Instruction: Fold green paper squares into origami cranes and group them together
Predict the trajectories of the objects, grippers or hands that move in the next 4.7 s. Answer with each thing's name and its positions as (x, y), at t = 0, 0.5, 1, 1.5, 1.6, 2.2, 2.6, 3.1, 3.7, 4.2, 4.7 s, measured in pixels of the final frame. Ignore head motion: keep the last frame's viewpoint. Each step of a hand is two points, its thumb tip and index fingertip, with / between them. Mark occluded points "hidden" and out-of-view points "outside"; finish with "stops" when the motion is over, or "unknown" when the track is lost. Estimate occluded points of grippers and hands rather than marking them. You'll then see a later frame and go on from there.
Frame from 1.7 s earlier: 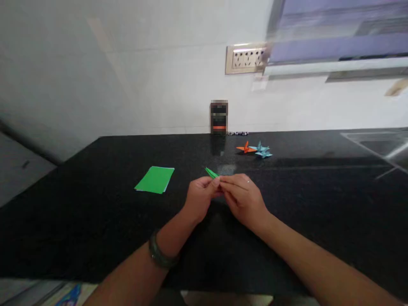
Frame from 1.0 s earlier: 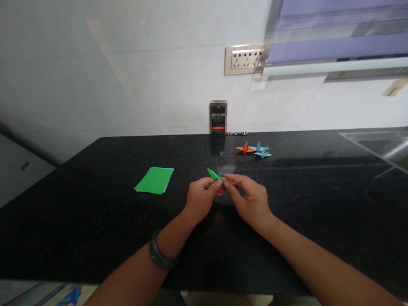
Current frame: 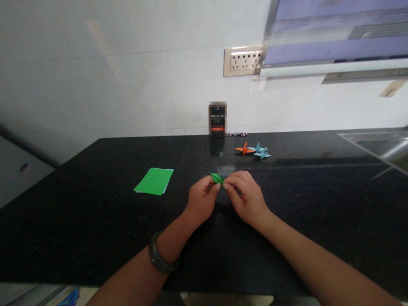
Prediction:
green origami crane: (217, 178) (220, 180) (222, 183) (224, 184) (223, 184) (225, 185) (225, 184) (228, 185) (231, 185) (230, 188) (224, 185)
left hand: (221, 184)/(222, 186) (220, 183)/(222, 185) (222, 184)/(227, 186) (226, 189)/(224, 187) (226, 188)/(223, 188) (226, 190)/(222, 190) (230, 192)/(227, 198) (232, 192)/(237, 195) (232, 193)/(233, 197) (234, 194)/(234, 200) (228, 188)/(230, 192)
right hand: (227, 185)/(223, 187) (226, 183)/(223, 185) (224, 184)/(225, 184) (223, 184)/(228, 186) (222, 185)/(228, 186) (222, 186)/(228, 190) (224, 186)/(229, 191) (225, 186)/(228, 191) (223, 187)/(227, 192) (234, 170)/(227, 188) (225, 181)/(231, 178)

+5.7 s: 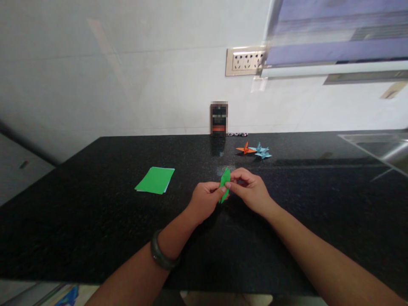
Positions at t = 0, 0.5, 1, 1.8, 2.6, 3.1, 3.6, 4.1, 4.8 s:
green origami crane: (225, 184) (224, 185) (223, 186) (223, 181) (227, 179) (229, 181) (227, 185) (227, 186) (228, 194)
left hand: (228, 187)/(229, 196) (231, 186)/(231, 193) (223, 184)/(227, 188) (224, 181)/(229, 183) (227, 181)/(228, 183) (224, 180)/(222, 191) (227, 183)/(229, 195) (227, 187)/(224, 184) (225, 187)/(224, 183)
right hand: (226, 185)/(227, 182) (229, 189)/(226, 192) (230, 193)/(223, 194) (227, 180)/(230, 179) (227, 184)/(232, 191) (226, 183)/(232, 192) (226, 190)/(228, 191) (226, 189)/(226, 187) (231, 189)/(230, 189)

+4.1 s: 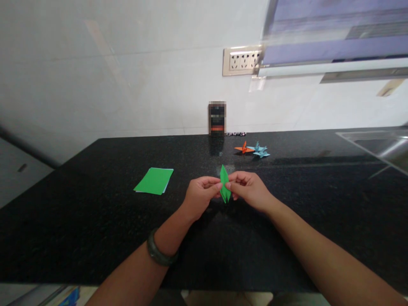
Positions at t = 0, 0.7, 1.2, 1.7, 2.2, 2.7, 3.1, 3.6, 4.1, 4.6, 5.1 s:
green origami crane: (224, 184) (226, 192) (224, 188) (223, 190) (223, 191) (219, 190) (219, 189) (220, 180) stops
left hand: (225, 185)/(222, 183) (223, 185)/(222, 181) (224, 183)/(223, 183) (224, 183)/(220, 188) (224, 181)/(220, 185) (221, 178)/(221, 184) (219, 177)/(218, 184) (223, 183)/(220, 176) (220, 181)/(221, 178) (218, 182)/(220, 180) (218, 184)/(222, 186)
right hand: (223, 188)/(224, 185) (228, 187)/(228, 188) (222, 185)/(222, 180) (222, 184)/(223, 186) (223, 184)/(225, 189) (222, 187)/(222, 187) (222, 185)/(223, 186) (229, 182)/(229, 187) (229, 182)/(228, 185) (226, 183)/(225, 185) (226, 183)/(227, 187)

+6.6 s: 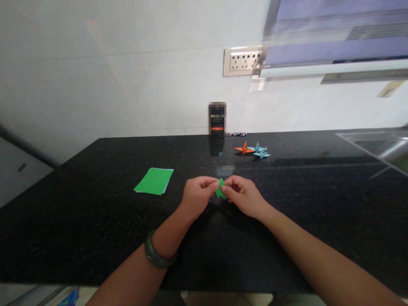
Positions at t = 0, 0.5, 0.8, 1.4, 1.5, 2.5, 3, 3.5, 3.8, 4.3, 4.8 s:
green origami crane: (220, 189) (221, 185) (223, 188) (221, 195) (222, 197) (225, 178) (224, 178) (224, 182) (222, 182) (222, 182) (225, 179)
left hand: (222, 183)/(221, 183) (223, 182)/(219, 185) (222, 180)/(221, 189) (224, 184)/(221, 193) (225, 185)/(221, 193) (227, 187)/(223, 183) (229, 187)/(226, 185) (221, 182)/(223, 186) (224, 184)/(221, 185) (220, 182)/(220, 188) (222, 182)/(219, 176)
right hand: (222, 187)/(224, 191) (223, 183)/(225, 187) (226, 181)/(229, 192) (224, 196)/(219, 188) (224, 198)/(219, 191) (228, 178)/(229, 174) (227, 181)/(229, 181) (226, 188)/(226, 191) (227, 187)/(223, 186) (223, 187)/(229, 193) (224, 182)/(232, 189)

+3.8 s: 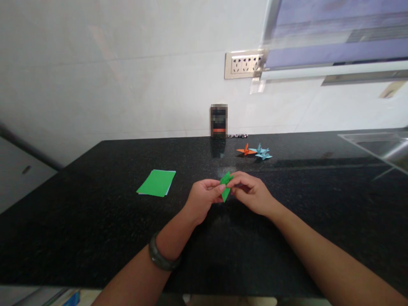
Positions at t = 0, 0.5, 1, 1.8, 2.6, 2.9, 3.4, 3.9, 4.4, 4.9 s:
left hand: (228, 186)/(225, 187) (224, 184)/(224, 190) (226, 185)/(223, 178) (230, 187)/(232, 185) (226, 183)/(229, 191) (228, 185)/(228, 189) (226, 185)/(229, 191) (225, 185)/(225, 194) (225, 182)/(223, 189) (228, 183)/(227, 192)
right hand: (231, 190)/(227, 188) (226, 189)/(233, 195) (227, 184)/(236, 191) (228, 183)/(231, 182) (232, 189)/(229, 193) (232, 185)/(230, 185) (227, 188)/(229, 189) (224, 189)/(228, 193) (225, 192)/(228, 192) (229, 188)/(229, 184)

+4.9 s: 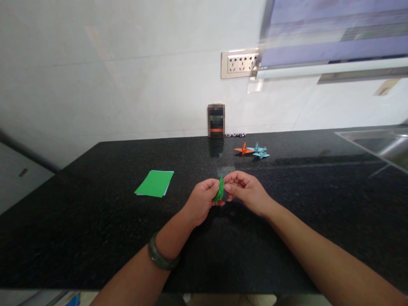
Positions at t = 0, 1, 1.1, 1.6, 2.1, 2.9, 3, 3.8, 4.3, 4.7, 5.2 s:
green origami crane: (220, 190) (221, 189) (220, 189) (218, 187) (217, 184) (217, 187) (218, 188) (226, 186) stops
left hand: (224, 182)/(223, 190) (222, 183)/(222, 189) (222, 182)/(222, 188) (225, 185)/(224, 187) (224, 182)/(221, 187) (221, 180)/(224, 182) (220, 180)/(226, 184) (226, 186)/(221, 194) (224, 184)/(219, 193) (224, 186)/(221, 189) (223, 186)/(220, 189)
right hand: (225, 187)/(225, 183) (228, 188)/(226, 189) (228, 186)/(226, 186) (228, 185)/(226, 187) (227, 186)/(222, 189) (220, 187)/(217, 191) (220, 189)/(218, 196) (226, 183)/(228, 185) (227, 181)/(228, 183) (227, 181)/(228, 183) (229, 179)/(228, 177)

